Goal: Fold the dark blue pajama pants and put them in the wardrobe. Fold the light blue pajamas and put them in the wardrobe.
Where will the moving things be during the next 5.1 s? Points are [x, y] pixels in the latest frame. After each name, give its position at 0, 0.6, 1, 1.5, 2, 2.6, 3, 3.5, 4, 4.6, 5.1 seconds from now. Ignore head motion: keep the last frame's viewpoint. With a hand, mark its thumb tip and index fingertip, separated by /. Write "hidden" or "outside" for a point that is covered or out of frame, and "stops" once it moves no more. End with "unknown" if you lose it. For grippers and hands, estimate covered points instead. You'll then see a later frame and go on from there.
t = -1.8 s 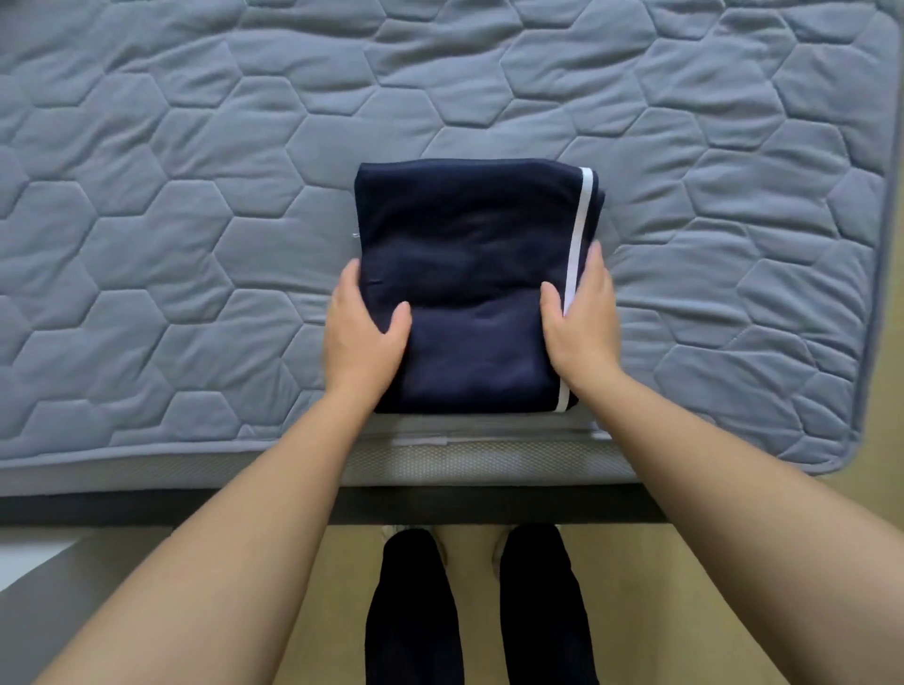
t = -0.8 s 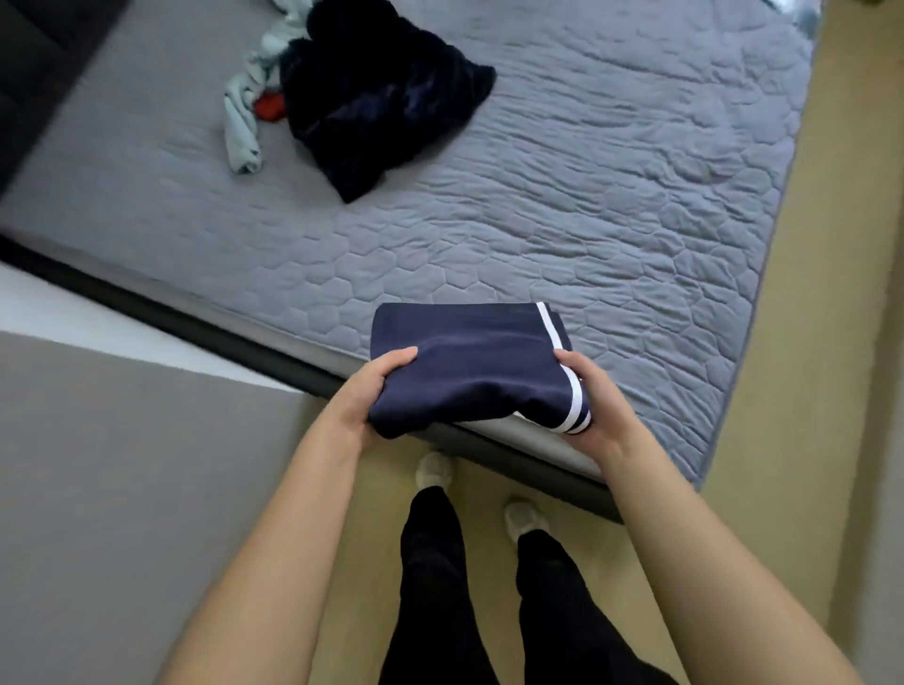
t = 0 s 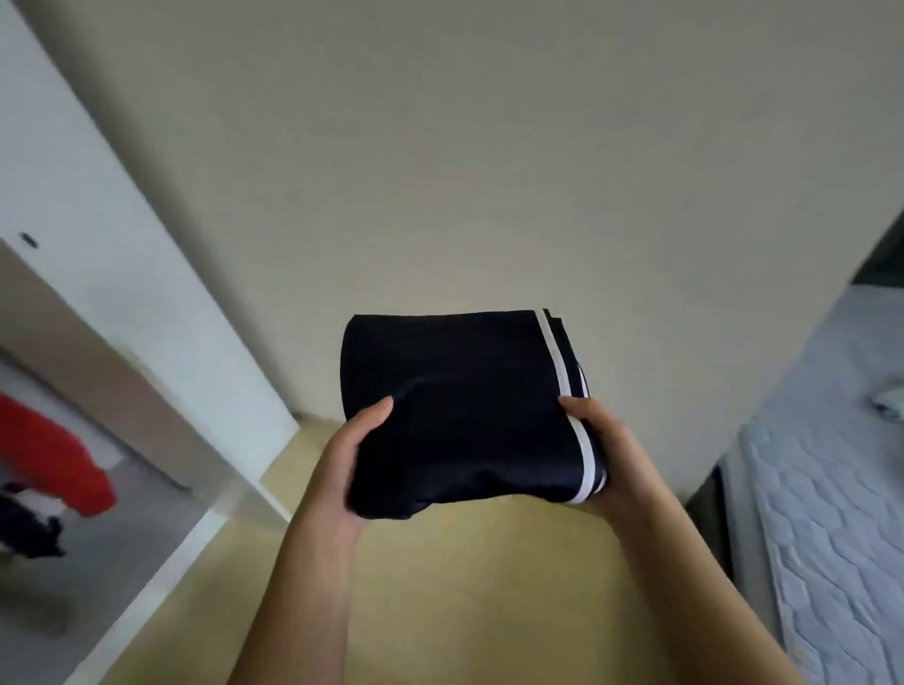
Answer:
folded navy pants with white stripes: [466, 410] outside outside outside outside outside outside outside outside outside hidden
left hand: [408, 402]/[427, 398] outside outside outside unknown
right hand: [553, 407]/[531, 399] outside outside outside outside outside outside outside outside outside outside

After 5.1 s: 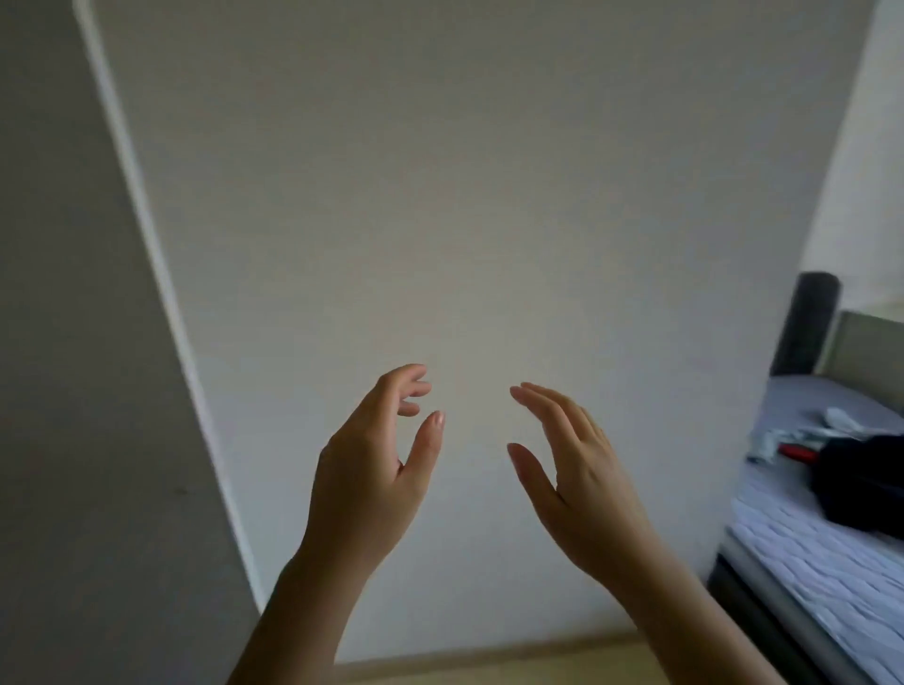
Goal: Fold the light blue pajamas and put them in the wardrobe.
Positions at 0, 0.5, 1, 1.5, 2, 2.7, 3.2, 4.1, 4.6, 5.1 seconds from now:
dark navy velvet pajama top: [864, 483] [864, 483] [864, 483] [864, 483] [864, 483] outside [854, 516] [820, 516] [798, 509] [798, 509]
left hand: [439, 413]/[429, 371] [868, 428]/[860, 418] outside outside [859, 576]/[863, 554] [884, 523]/outside [808, 516]/[798, 516] [870, 528]/[874, 507] [848, 552]/[849, 513] [849, 554]/[849, 513]
right hand: [511, 443]/[509, 390] outside outside outside outside outside outside outside outside [891, 496]/[902, 477]

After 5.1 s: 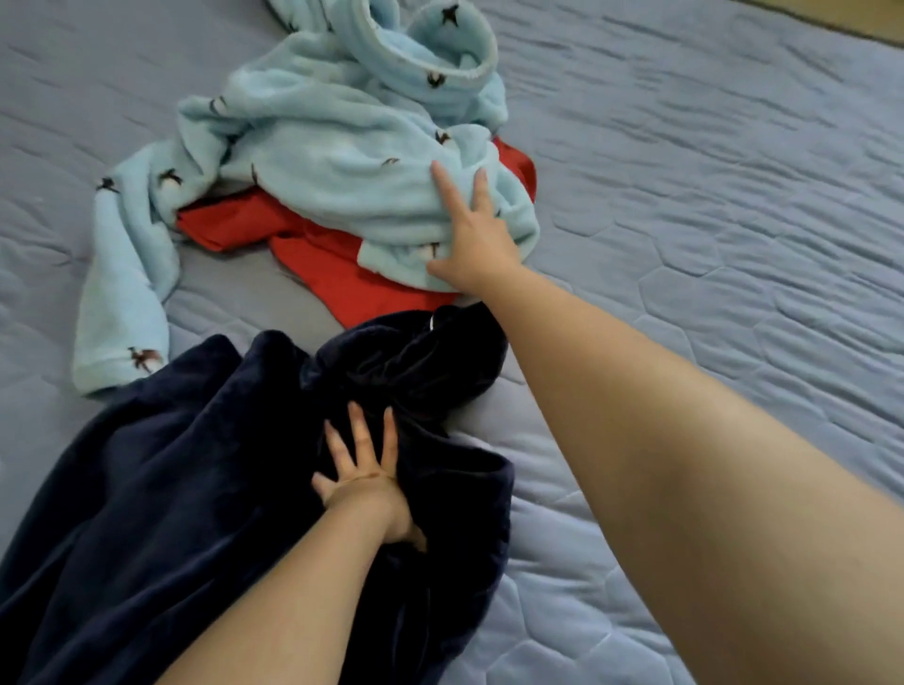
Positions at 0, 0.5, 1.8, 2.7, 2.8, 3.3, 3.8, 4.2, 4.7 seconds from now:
light blue patterned pajama top: [346, 148] [378, 169] outside outside outside outside hidden hidden hidden
left hand: [429, 543]/[379, 408] [421, 521]/[384, 403] outside outside outside unknown
right hand: [435, 255]/[435, 167] [493, 273]/[493, 270] outside outside outside unknown

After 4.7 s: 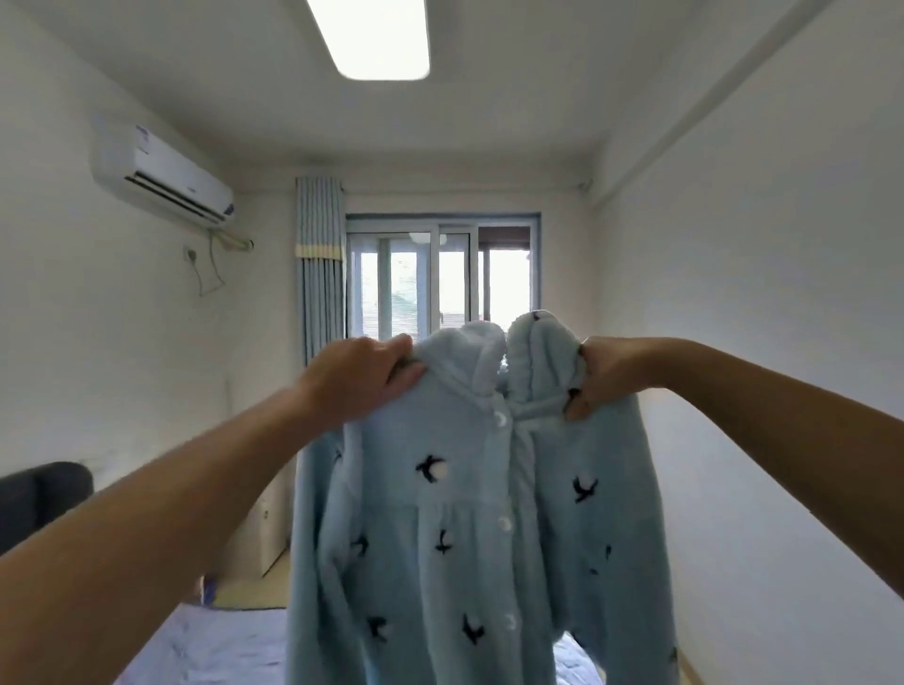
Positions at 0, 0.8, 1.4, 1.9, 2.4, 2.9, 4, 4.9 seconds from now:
light blue patterned pajama top: [480, 523] [467, 525] [483, 602] outside outside outside outside outside
left hand: [430, 364]/[397, 362] [320, 359]/[321, 369] [355, 449]/[360, 461] outside/[420, 675] outside outside outside outside
right hand: [562, 423]/[555, 387] [616, 363]/[602, 362] [605, 438]/[601, 450] outside/[523, 649] outside outside outside outside

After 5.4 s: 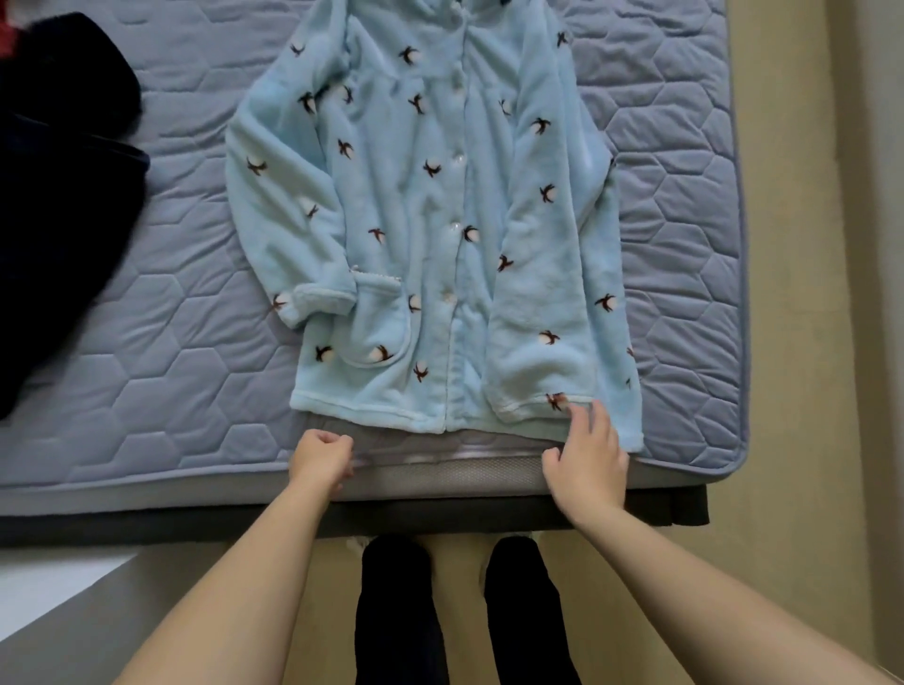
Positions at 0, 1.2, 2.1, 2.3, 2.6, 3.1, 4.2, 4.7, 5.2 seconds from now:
light blue patterned pajama top: [445, 226] [417, 243] [431, 251] [432, 251] [438, 277] [443, 278] [440, 283] [440, 282] [438, 270]
left hand: [343, 440]/[343, 440] [251, 457]/[267, 424] [288, 430]/[279, 425] [294, 438]/[290, 440] [280, 472]/[269, 481] [354, 474]/[349, 461] [367, 490]/[388, 501] [453, 454]/[440, 453] [478, 432]/[473, 417]
right hand: [554, 443]/[571, 401] [423, 459]/[410, 428] [603, 421]/[638, 407] [611, 426]/[625, 431] [635, 499]/[653, 501] [531, 497]/[524, 494] [515, 487]/[520, 481] [628, 477]/[635, 479] [611, 411]/[617, 399]

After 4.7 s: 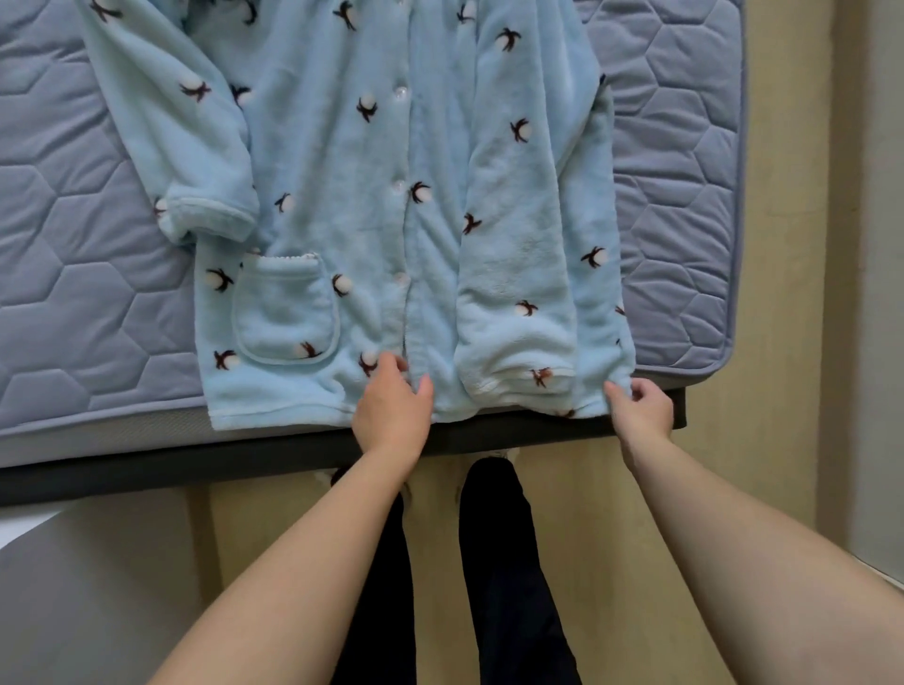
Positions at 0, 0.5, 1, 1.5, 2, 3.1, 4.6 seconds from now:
light blue patterned pajama top: [395, 177] [392, 160] [392, 160] [392, 160] [436, 106] [510, 17] outside
left hand: [422, 373]/[407, 373] [449, 343]/[443, 330] [447, 268]/[434, 250] [544, 115]/[483, 111] [686, 3]/outside [761, 8]/[736, 7] outside
right hand: [612, 386]/[619, 388] [598, 312]/[603, 301] [545, 180]/[546, 161] outside outside outside outside

